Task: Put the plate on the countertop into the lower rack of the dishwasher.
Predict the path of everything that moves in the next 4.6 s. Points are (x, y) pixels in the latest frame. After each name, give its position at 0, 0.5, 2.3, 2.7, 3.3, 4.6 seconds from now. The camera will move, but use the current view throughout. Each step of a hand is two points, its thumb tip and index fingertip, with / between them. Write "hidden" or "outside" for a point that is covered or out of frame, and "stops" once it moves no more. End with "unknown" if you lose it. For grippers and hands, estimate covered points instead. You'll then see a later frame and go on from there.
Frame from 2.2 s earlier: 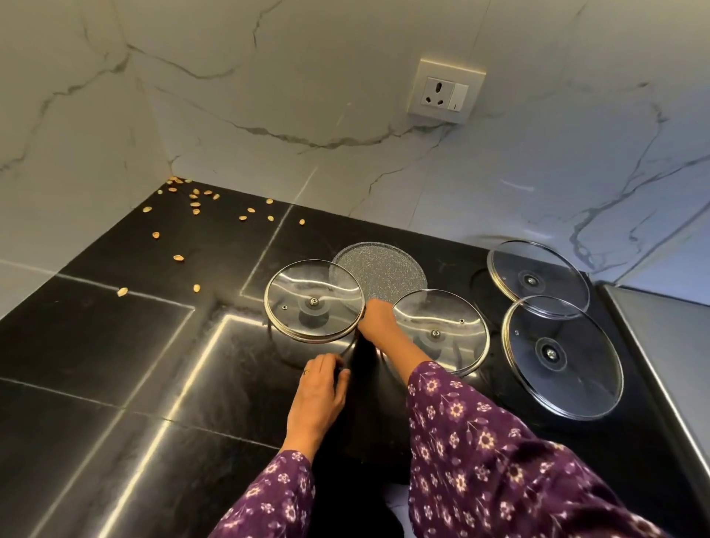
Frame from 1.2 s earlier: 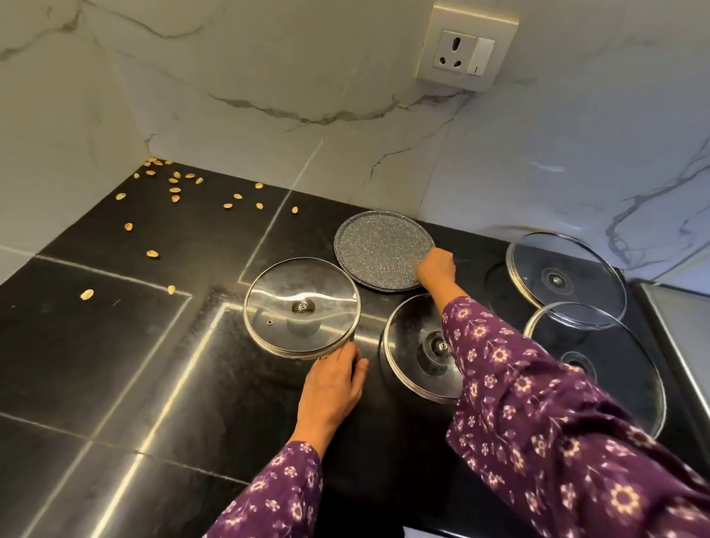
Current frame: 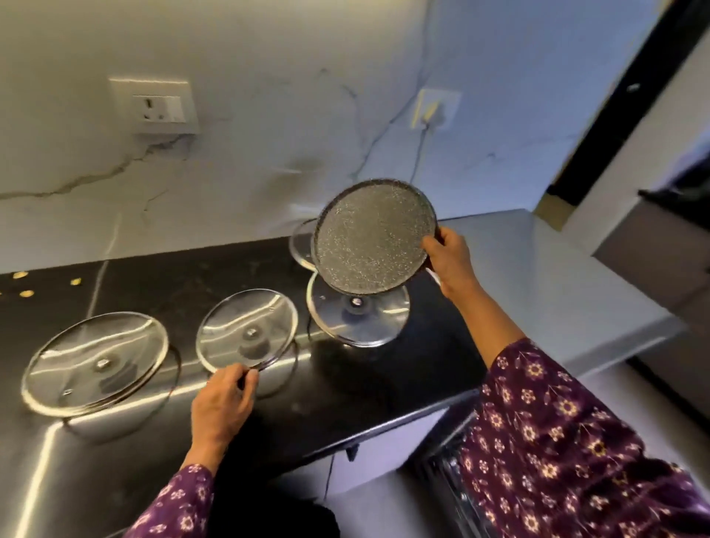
grey speckled plate: (373, 236) (646, 363) hidden hidden (558, 434) (558, 434)
left hand: (254, 374)/(245, 386) (506, 373)/(490, 374) (606, 352)/(607, 351) (609, 351)/(609, 349) (607, 353)/(608, 350) outside
right hand: (420, 238)/(418, 243) (702, 329)/(704, 337) unknown

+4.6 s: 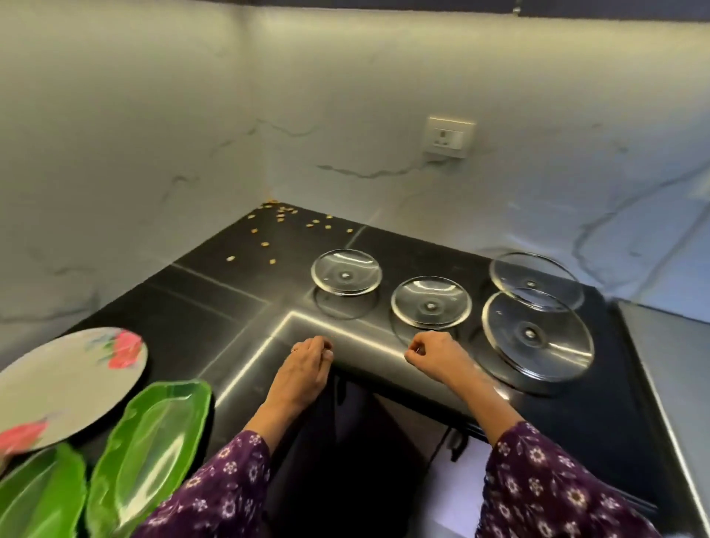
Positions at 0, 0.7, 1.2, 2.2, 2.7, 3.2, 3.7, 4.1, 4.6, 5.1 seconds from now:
green leaf-shaped plate: (150, 455) (150, 455) (149, 453) (445, 430) outside outside outside outside outside outside
left hand: (330, 350)/(330, 352) (104, 537)/(103, 529) outside (360, 409)/(364, 406) (634, 508)/(629, 509) outside outside outside outside outside
right hand: (407, 354)/(411, 356) (226, 442)/(240, 449) (182, 459)/(194, 451) (485, 433)/(491, 420) outside outside outside outside outside outside

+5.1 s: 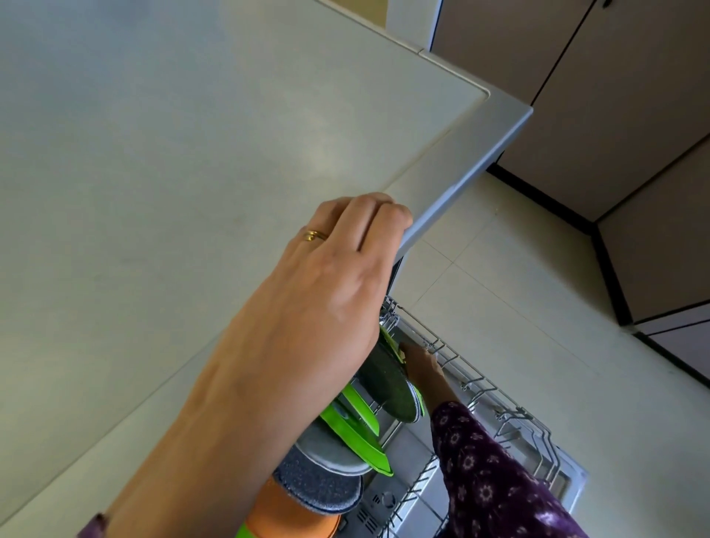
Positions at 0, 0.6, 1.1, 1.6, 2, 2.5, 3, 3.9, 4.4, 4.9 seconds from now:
right hand: (403, 358)/(398, 350) (414, 374)/(405, 368) outside unknown

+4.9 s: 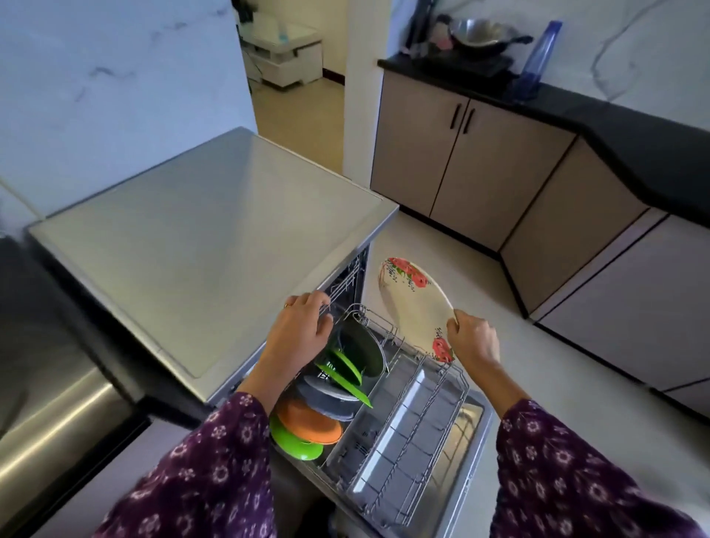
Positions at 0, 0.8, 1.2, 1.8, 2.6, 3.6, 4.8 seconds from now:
white plate with pink flowers: (418, 308) (380, 312) (374, 322) (379, 325) (379, 323) (361, 317) (361, 317)
left hand: (329, 313)/(327, 300) (346, 268)/(359, 256) (344, 270)/(360, 258) (342, 271)/(358, 258) (342, 272)/(358, 256) (168, 386)/(166, 362) unknown
right hand: (458, 320)/(452, 330) (401, 313)/(398, 315) (390, 318)/(388, 319) (400, 330)/(398, 327) (394, 335)/(400, 322) (246, 396)/(257, 398) unknown

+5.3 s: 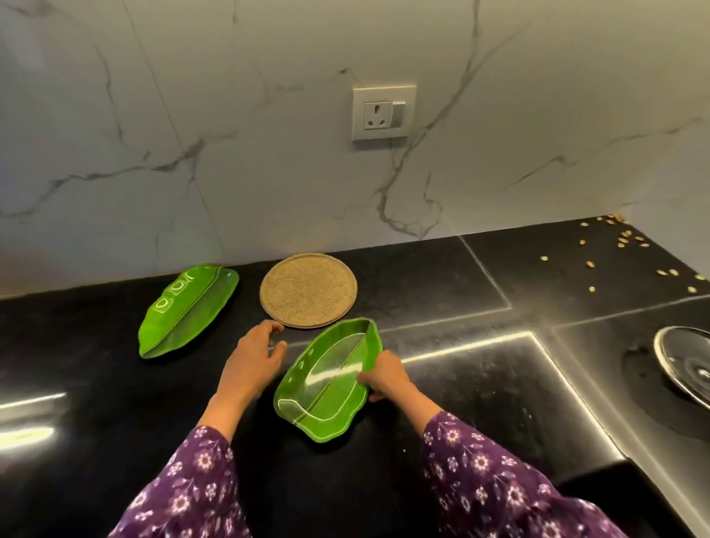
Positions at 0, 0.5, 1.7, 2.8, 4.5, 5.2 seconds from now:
green leaf-shaped plate: (328, 378) (507, 376) hidden hidden outside outside
left hand: (284, 344)/(281, 329) (395, 348)/(398, 334) unknown
right hand: (361, 381)/(366, 372) (545, 371)/(543, 370) unknown

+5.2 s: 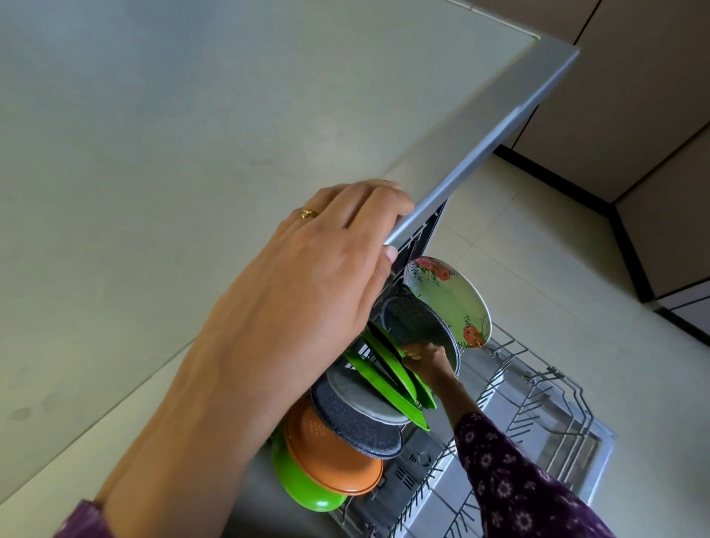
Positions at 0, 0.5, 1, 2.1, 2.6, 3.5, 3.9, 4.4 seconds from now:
green leaf-shaped plate: (399, 361) (388, 356) (373, 371) hidden hidden hidden hidden hidden
left hand: (381, 239)/(394, 210) (383, 241)/(395, 215) (381, 248)/(376, 230) unknown
right hand: (408, 366)/(403, 354) (408, 362)/(396, 347) (385, 410)/(366, 404) unknown

